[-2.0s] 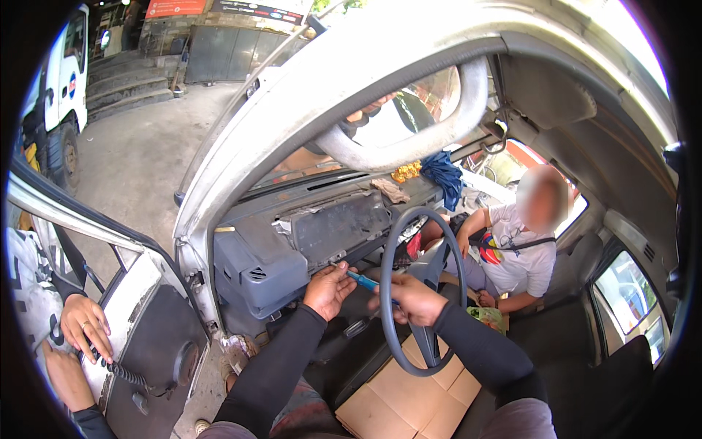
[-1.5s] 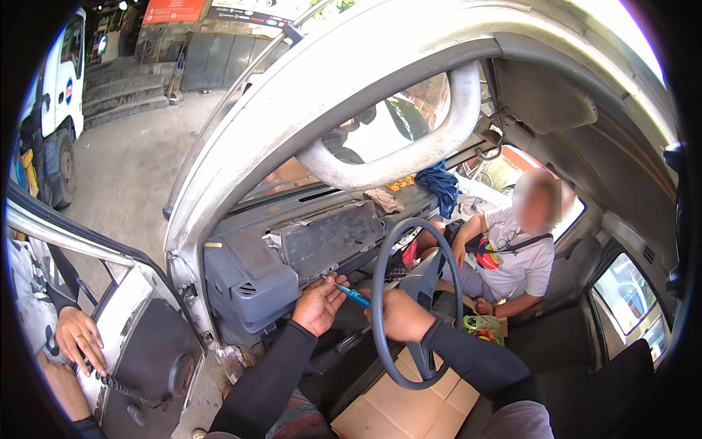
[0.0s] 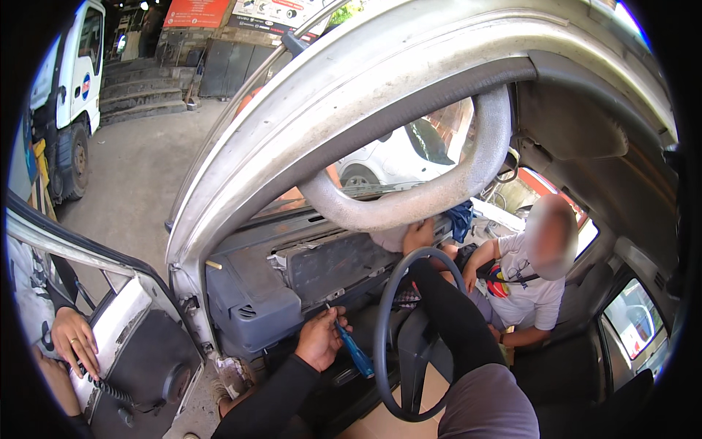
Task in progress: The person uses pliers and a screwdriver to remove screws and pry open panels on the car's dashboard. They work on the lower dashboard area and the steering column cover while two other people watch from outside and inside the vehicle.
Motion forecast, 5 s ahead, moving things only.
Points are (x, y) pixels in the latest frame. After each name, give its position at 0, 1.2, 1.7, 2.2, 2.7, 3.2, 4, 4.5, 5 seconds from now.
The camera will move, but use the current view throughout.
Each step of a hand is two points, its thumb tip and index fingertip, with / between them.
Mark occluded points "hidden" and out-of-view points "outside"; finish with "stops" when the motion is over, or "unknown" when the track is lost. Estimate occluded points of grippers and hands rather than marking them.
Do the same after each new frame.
blue-handled screwdriver: (350, 345) (261, 330) (266, 332) (260, 332) (256, 334) (258, 332) (261, 330) stops
small pinkish-grey rag: (393, 236) (321, 275) (361, 254) (386, 249) (382, 270) (352, 264) (395, 243) (384, 275) (374, 264)
left hand: (331, 308)/(343, 310) (276, 280)/(287, 280) (285, 284)/(294, 284) (278, 284)/(288, 284) (277, 285)/(286, 285) (281, 283)/(291, 285) (282, 286)/(289, 287) (285, 287)/(292, 287) (289, 289)/(298, 290)
right hand: (415, 214)/(420, 216) (331, 294)/(309, 278) (353, 272)/(352, 248) (390, 261)/(385, 246) (385, 282)/(376, 270) (357, 281)/(356, 270) (391, 241)/(398, 232) (387, 291)/(388, 281) (373, 276)/(370, 270)

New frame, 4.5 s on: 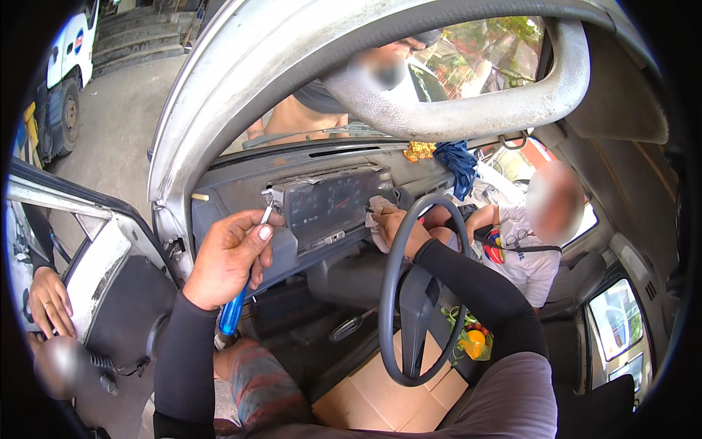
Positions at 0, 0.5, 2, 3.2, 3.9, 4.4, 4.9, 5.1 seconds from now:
blue-handled screwdriver: (241, 281) (246, 279) (234, 288) (229, 287) (231, 285) (226, 308) (250, 364) (288, 362)
small pinkish-grey rag: (380, 216) (370, 202) (327, 192) (351, 184) (307, 202) (350, 183) (419, 384) (398, 415)
left hand: (271, 224)/(279, 225) (276, 227)/(285, 228) (259, 234)/(264, 233) (249, 235)/(259, 236) (255, 231)/(264, 233) (246, 258)/(250, 256) (254, 327)/(262, 328) (272, 325)/(282, 317)
right hand: (379, 235)/(380, 225) (366, 217)/(363, 210) (328, 208)/(317, 200) (361, 203)/(348, 188) (312, 220)/(299, 209) (346, 198)/(344, 181) (417, 385)/(418, 376) (390, 431)/(380, 385)

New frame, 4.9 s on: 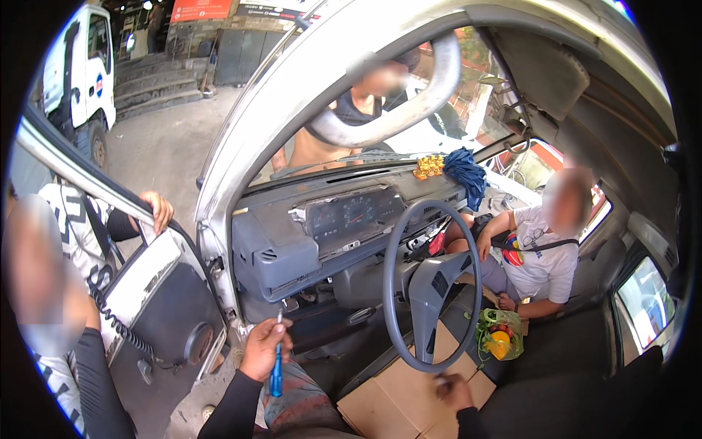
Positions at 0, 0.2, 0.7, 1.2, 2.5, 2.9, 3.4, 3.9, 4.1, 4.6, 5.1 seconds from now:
blue-handled screwdriver: (276, 358) (306, 340) (332, 171) (300, 171) (307, 176) (289, 173) (315, 185) (307, 176) (303, 174) (298, 177) (294, 176)
small pinkish-grey rag: (443, 386) (415, 407) (417, 400) stops
left hand: (282, 324)/(289, 326) (293, 307)/(302, 303) (275, 220)/(272, 210) (292, 198)/(293, 189) (305, 195)/(296, 191) (293, 191)/(291, 184) (315, 200)/(306, 198) (303, 197)/(302, 197) (301, 194)/(301, 195) stops
right hand: (440, 387)/(441, 379) (404, 420)/(397, 378) (341, 158)/(344, 147) (301, 147)/(302, 141) (300, 148)/(310, 129) (289, 133)/(292, 134) (320, 145)/(321, 156) (301, 142)/(297, 152) (294, 142)/(302, 128) (290, 153)/(297, 129) (288, 159)/(293, 136)

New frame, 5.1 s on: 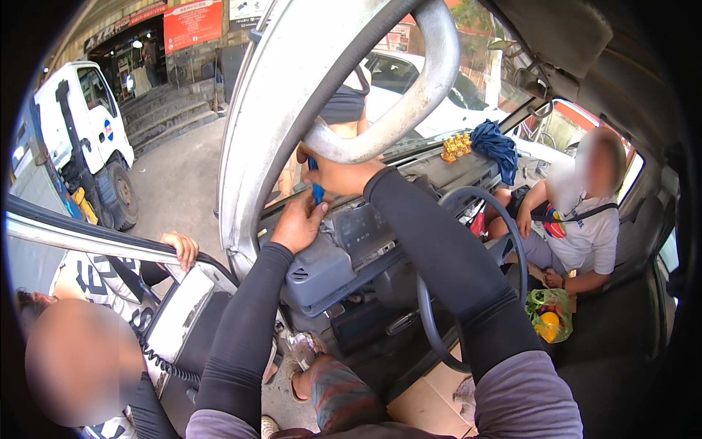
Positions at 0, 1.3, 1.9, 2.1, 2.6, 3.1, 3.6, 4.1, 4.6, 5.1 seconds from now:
blue-handled screwdriver: (317, 189) (326, 191) (333, 188) (330, 185) (333, 185) (329, 182) (319, 184) (321, 189) (320, 182) (324, 181)
right hand: (307, 174)/(308, 149) (317, 156)/(321, 140) (320, 167)/(327, 145) (315, 165)/(320, 134) (325, 168)/(328, 142) (325, 163)/(328, 150) (310, 171)/(313, 159) (319, 166)/(320, 149) (314, 173)/(310, 156) (318, 164)/(313, 149)

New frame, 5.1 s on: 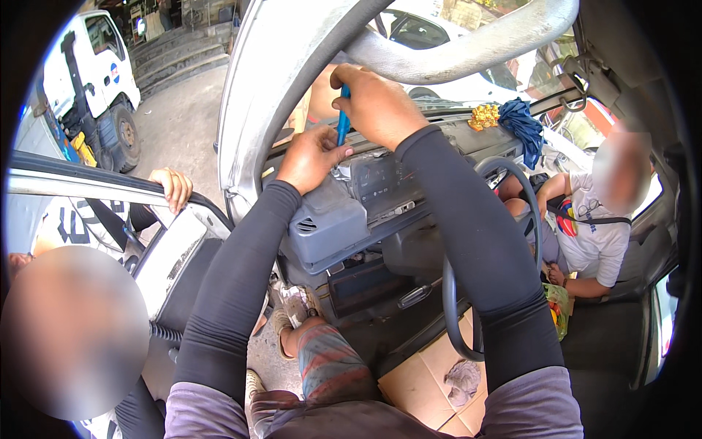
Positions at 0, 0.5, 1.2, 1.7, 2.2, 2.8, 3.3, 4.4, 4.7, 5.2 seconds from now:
blue-handled screwdriver: (343, 122) (336, 130) (356, 137) (488, 105) (468, 90) (470, 106) (457, 113) (445, 118) (446, 115) (447, 112)
left hand: (343, 149)/(338, 145) (330, 166)/(334, 150) (308, 165)/(307, 161) (308, 181)/(302, 177) (381, 137)/(394, 124) (431, 135)/(424, 137) (436, 138)/(432, 136) (439, 135)/(432, 136) (437, 125)/(435, 124) (444, 127)/(439, 129)
right hand: (341, 101)/(337, 83) (334, 110)/(321, 86) (365, 113)/(377, 84) (488, 93)/(502, 83) (470, 89)/(472, 77) (467, 104)/(471, 89) (467, 103)/(473, 88) (454, 96)/(459, 89) (442, 89)/(442, 88) (450, 79)/(451, 89)

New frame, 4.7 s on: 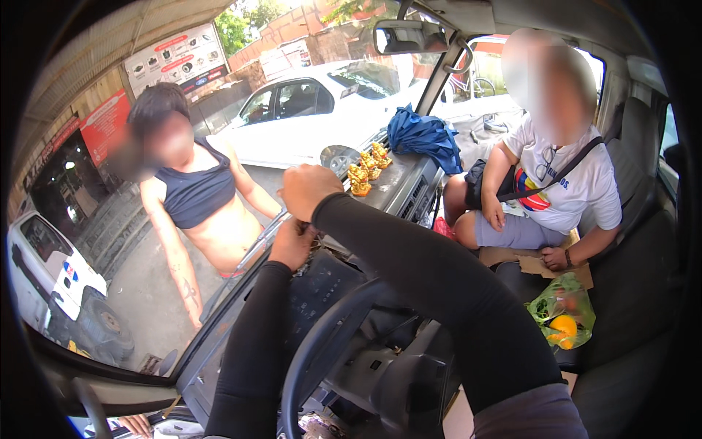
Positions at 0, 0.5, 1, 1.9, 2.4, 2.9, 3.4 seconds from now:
blue-handled screwdriver: (318, 217) (317, 211) (311, 216) (321, 210) (328, 203) (318, 207) (320, 214)
left hand: (321, 227)/(320, 226) (330, 223)/(328, 227) (328, 225)/(322, 229) (343, 223)/(334, 231) (343, 224)/(340, 222) (335, 227)/(335, 225) (326, 228)/(324, 227)
right hand: (294, 192)/(297, 188) (291, 179)/(298, 191) (283, 186)/(301, 189) (307, 193)/(313, 180) (306, 195)/(315, 179) (311, 200)/(301, 179) (301, 201)/(302, 177)

